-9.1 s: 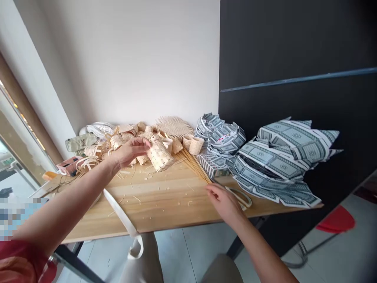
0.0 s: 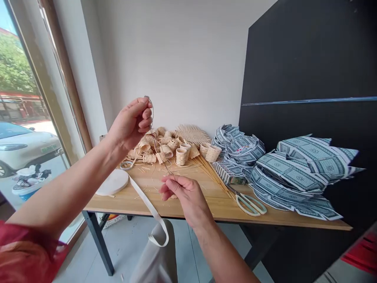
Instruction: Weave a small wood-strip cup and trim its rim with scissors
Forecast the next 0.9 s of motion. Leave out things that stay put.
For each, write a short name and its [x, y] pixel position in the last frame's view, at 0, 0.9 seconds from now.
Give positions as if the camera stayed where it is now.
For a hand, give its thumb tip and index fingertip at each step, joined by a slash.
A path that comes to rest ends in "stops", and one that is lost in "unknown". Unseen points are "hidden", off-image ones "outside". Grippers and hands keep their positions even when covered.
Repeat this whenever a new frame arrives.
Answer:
thin wood strip: [156, 143] [155, 208]
left hand: [150, 100]/[148, 107] [149, 191]/[152, 195]
right hand: [164, 179]/[159, 182] [166, 232]/[162, 221]

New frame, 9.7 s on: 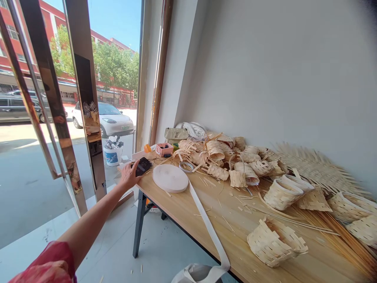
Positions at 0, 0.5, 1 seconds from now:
thin wood strip: hidden [145, 158] [284, 221]
left hand: [140, 175]/[139, 160] [159, 171]/[156, 175] [327, 234]/[316, 233]

